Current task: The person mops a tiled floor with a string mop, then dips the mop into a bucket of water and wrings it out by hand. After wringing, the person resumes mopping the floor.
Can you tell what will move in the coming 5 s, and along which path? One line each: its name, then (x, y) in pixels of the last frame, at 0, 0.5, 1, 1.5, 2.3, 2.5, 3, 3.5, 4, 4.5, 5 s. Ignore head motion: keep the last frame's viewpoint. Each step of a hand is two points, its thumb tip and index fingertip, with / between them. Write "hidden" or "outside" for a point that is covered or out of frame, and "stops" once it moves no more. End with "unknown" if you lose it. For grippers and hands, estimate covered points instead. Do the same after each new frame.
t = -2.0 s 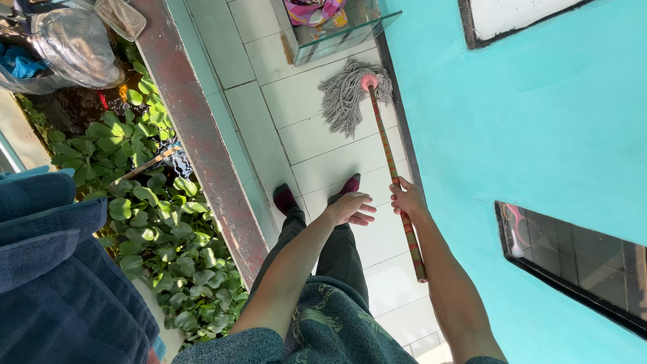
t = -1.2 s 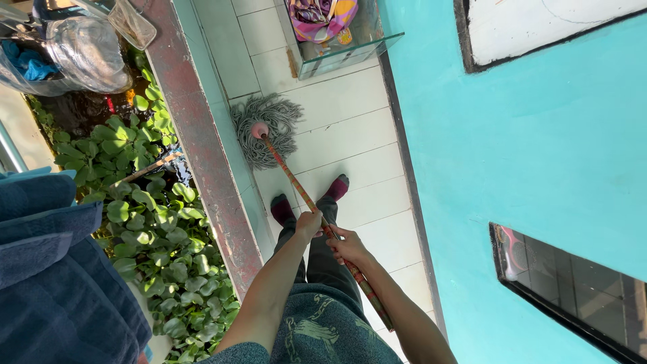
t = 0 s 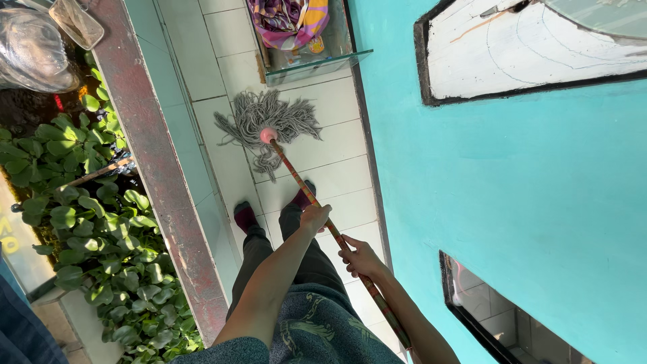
string mop with red patterned handle: (308, 193) (358, 162) (353, 220) (274, 240) (337, 206) (334, 182) (248, 224) (242, 214) (205, 99) (257, 153) (244, 142)
left hand: (329, 207)/(324, 216) (356, 203)/(354, 200) (337, 248)/(337, 245) (302, 251)/(284, 246) (292, 234)/(297, 233) (290, 236)/(295, 234) (268, 239)/(268, 245) (278, 240)/(267, 238) (257, 164)/(249, 159) (291, 195)/(280, 190) (273, 203)/(269, 190)
right hand: (340, 253)/(343, 235) (364, 200)/(367, 190) (353, 266)/(353, 260) (286, 305)/(286, 292) (337, 245)/(348, 229) (329, 227)/(343, 211) (266, 287)/(269, 256) (297, 312)/(302, 288) (255, 167)/(257, 153) (300, 243)/(306, 230) (270, 259)/(282, 243)

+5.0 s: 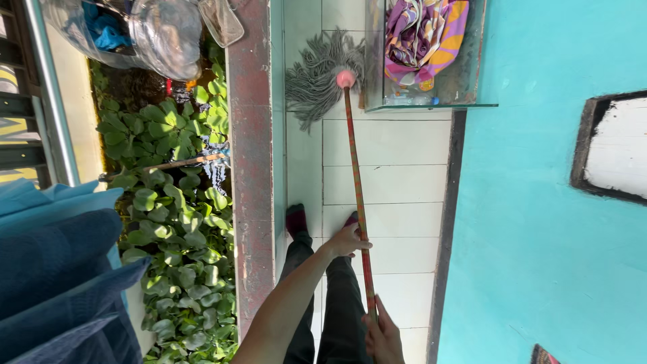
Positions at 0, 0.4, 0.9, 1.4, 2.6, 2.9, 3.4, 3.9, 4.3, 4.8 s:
string mop with red patterned handle: (356, 174) (334, 53) (327, 141) (327, 83) (322, 34) (313, 116) (313, 26) (306, 100) (300, 79) (317, 34)
left hand: (371, 245)/(363, 227) (329, 157)/(334, 156) (322, 197)/(335, 198) (326, 165)/(331, 166) (315, 171)/(320, 171) (329, 202)/(338, 205) (305, 174)/(311, 174) (311, 200)/(317, 200) (309, 188)/(315, 190) (303, 200)/(308, 201)
right hand: (365, 311)/(375, 293) (335, 142)/(343, 131) (338, 267)/(329, 268) (322, 214)/(335, 197) (337, 162)/(347, 145) (330, 262)/(342, 243) (339, 138)/(348, 116) (321, 239)/(333, 216) (313, 214)/(325, 197) (334, 139)/(343, 128)

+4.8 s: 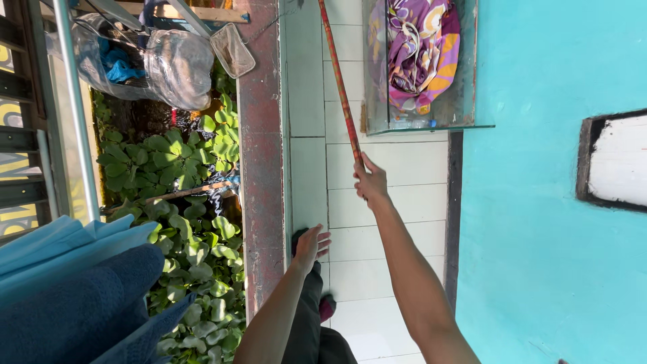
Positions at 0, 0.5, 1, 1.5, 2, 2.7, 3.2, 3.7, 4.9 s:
string mop with red patterned handle: (336, 66) (339, 196) (354, 85) (365, 88) (378, 242) (347, 185) (335, 67) (347, 194) (387, 257)
left hand: (320, 225)/(322, 226) (339, 246)/(342, 254) (340, 234)/(341, 233) (336, 221)/(337, 220) (392, 288)/(387, 285) (373, 255)/(369, 248) (334, 232)/(336, 229) (367, 254)/(368, 254) (390, 300)/(370, 276)
right hand: (354, 164)/(360, 153) (337, 341)/(343, 323) (360, 193)/(365, 182) (381, 188)/(385, 176) outside (385, 306)/(389, 282) (357, 149)/(365, 124) (394, 319)/(395, 282) (397, 344)/(398, 319)

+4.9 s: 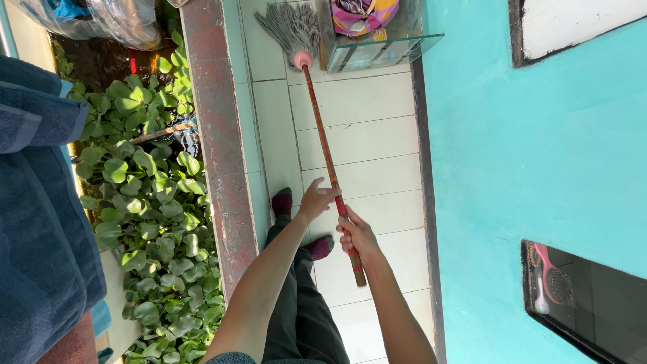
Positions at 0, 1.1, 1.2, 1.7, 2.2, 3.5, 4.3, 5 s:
string mop with red patterned handle: (323, 140) (382, 172) (394, 169) (375, 167) (391, 151) (330, 233) (391, 215) (353, 199)
left hand: (338, 192)/(322, 179) (390, 224)/(383, 213) (396, 212)/(388, 194) (367, 227)/(357, 227) (385, 189)/(380, 165) (353, 284)/(347, 288) (399, 252)/(392, 247) (342, 225)/(346, 235)
right hand: (340, 220)/(345, 206) (387, 280)/(391, 270) (387, 261)/(389, 254) (356, 257)/(359, 253) (376, 212)/(378, 206) (359, 345)/(362, 328) (403, 299)/(408, 286) (352, 281)/(363, 261)

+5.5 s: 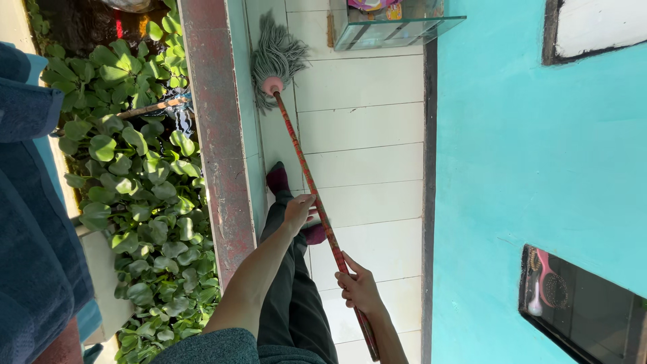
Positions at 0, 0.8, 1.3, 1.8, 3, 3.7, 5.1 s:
string mop with red patterned handle: (309, 180) (396, 168) (306, 187) (304, 158) (268, 23) (279, 14) (315, 76)
left hand: (313, 196)/(315, 198) (367, 209)/(367, 219) (321, 209)/(318, 218) (323, 185)/(315, 188) (289, 104)/(299, 120) (288, 112)/(303, 128) (325, 144)/(327, 151)
right hand: (337, 276)/(343, 252) (384, 251)/(392, 237) (335, 296)/(342, 274) (341, 273)/(346, 255) (304, 136)/(310, 125) (302, 135)/(310, 125) (341, 185)/(341, 178)

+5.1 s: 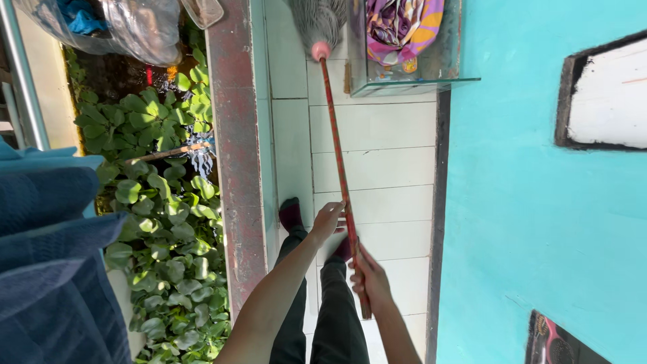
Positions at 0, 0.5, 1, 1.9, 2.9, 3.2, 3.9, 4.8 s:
string mop with red patterned handle: (337, 147) (357, 193) (362, 159) (337, 174) (309, 151) (293, 56) (311, 97) (317, 63)
left hand: (342, 203)/(343, 207) (381, 247)/(378, 251) (372, 234)/(376, 232) (379, 236)/(364, 227) (349, 207)/(339, 211) (327, 143)/(327, 150) (338, 178)/(336, 183) (322, 190)/(326, 186)
right hand: (358, 255)/(358, 243) (398, 309)/(398, 285) (405, 280)/(408, 247) (394, 311)/(396, 276) (353, 276)/(355, 255) (335, 152)/(339, 138) (353, 226)/(356, 211) (340, 156)/(344, 160)

